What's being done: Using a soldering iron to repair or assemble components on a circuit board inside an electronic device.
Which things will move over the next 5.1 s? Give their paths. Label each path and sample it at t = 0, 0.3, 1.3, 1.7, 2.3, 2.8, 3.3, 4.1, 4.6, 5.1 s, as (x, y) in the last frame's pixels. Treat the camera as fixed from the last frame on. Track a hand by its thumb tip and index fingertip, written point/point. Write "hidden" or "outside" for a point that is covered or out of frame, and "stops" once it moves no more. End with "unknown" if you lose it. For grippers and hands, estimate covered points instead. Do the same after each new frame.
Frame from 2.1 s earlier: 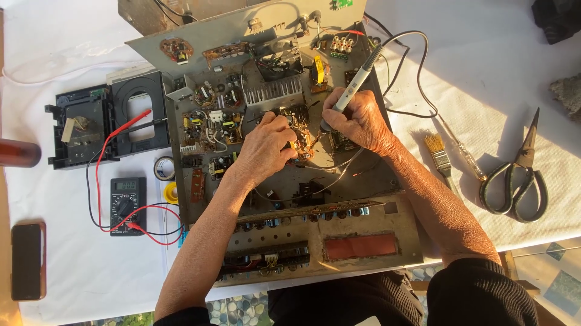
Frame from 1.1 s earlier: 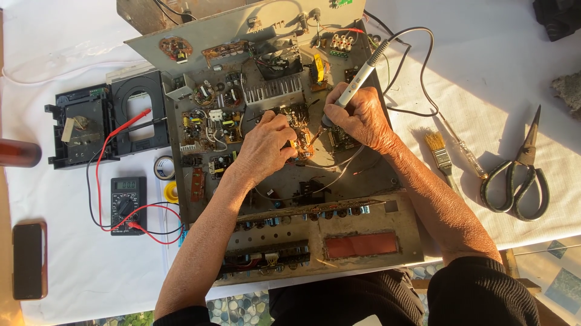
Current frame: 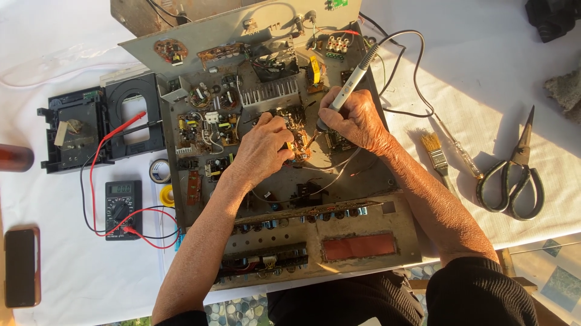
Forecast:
white and grey soldering iron: (349, 87) (345, 92) (346, 88) (343, 94) (345, 95) (342, 95) (347, 87) (386, 69) (404, 65) (399, 66)
right hand: (318, 107)/(318, 110) (318, 108)/(318, 109) (319, 107)/(320, 106) (320, 107)/(323, 114) (322, 108)/(325, 114) (320, 107)/(323, 114) (317, 102)/(319, 104) (362, 77)/(364, 90) (377, 74)/(373, 83) (367, 79)/(367, 82)

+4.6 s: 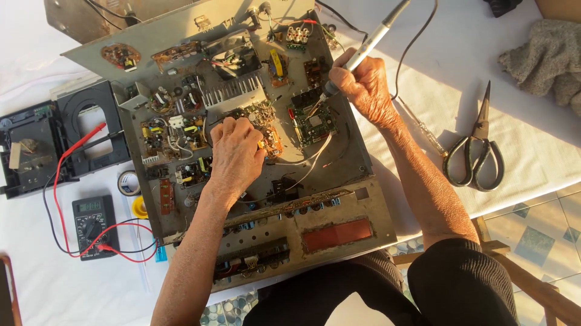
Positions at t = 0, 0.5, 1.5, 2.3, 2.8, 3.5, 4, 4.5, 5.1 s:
white and grey soldering iron: (359, 57) (357, 58) (350, 50) (345, 53) (346, 52) (349, 51) (348, 50) (360, 65) (371, 71)
left hand: (261, 146)/(257, 143) (263, 150)/(256, 144) (264, 152)/(258, 146) (276, 165)/(263, 141) (275, 171)/(264, 150) (278, 168)/(265, 150) stops
right hand: (333, 69)/(332, 78) (326, 73)/(327, 76) (322, 82)/(328, 66) (319, 87)/(324, 71) (319, 86)/(323, 71) (316, 87)/(324, 71) (323, 82)/(324, 69) (330, 88)/(334, 81) (335, 77)/(337, 76)

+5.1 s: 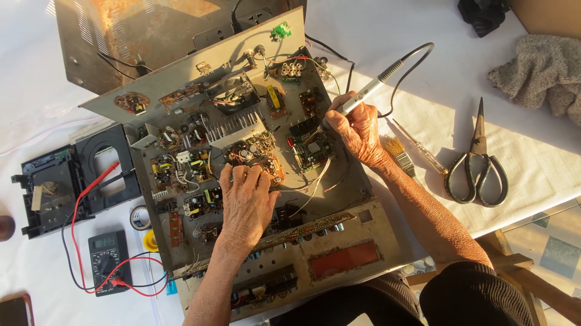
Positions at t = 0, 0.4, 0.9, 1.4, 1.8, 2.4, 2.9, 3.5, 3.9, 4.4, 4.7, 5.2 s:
left hand: (277, 191)/(265, 179) (278, 191)/(266, 180) (280, 189)/(267, 179) (279, 190)/(266, 179) (279, 189)/(268, 176) (273, 185)/(261, 181) (281, 131)/(282, 123) (285, 146)/(283, 136) (287, 147)/(285, 136) (288, 149)/(286, 142) (289, 154)/(285, 142) (292, 155)/(285, 143)

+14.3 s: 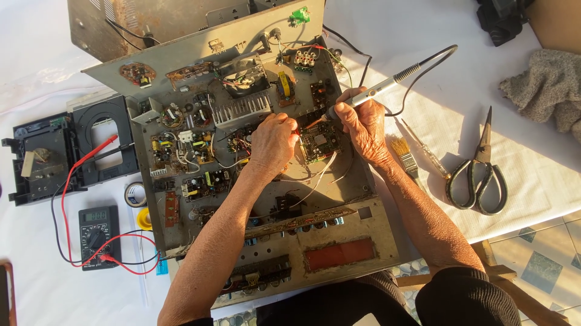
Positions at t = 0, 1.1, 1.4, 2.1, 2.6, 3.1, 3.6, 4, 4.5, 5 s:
left hand: (295, 138)/(292, 132) (295, 137)/(292, 131) (296, 137)/(293, 131) (295, 137)/(292, 132) (295, 137)/(292, 131) (298, 144)/(294, 135) (306, 149)/(296, 132) (305, 153)/(296, 132) stops
right hand: (335, 102)/(337, 103) (343, 100)/(337, 106) (339, 103)/(337, 108) (327, 122)/(338, 105) (333, 114)/(339, 102) stops

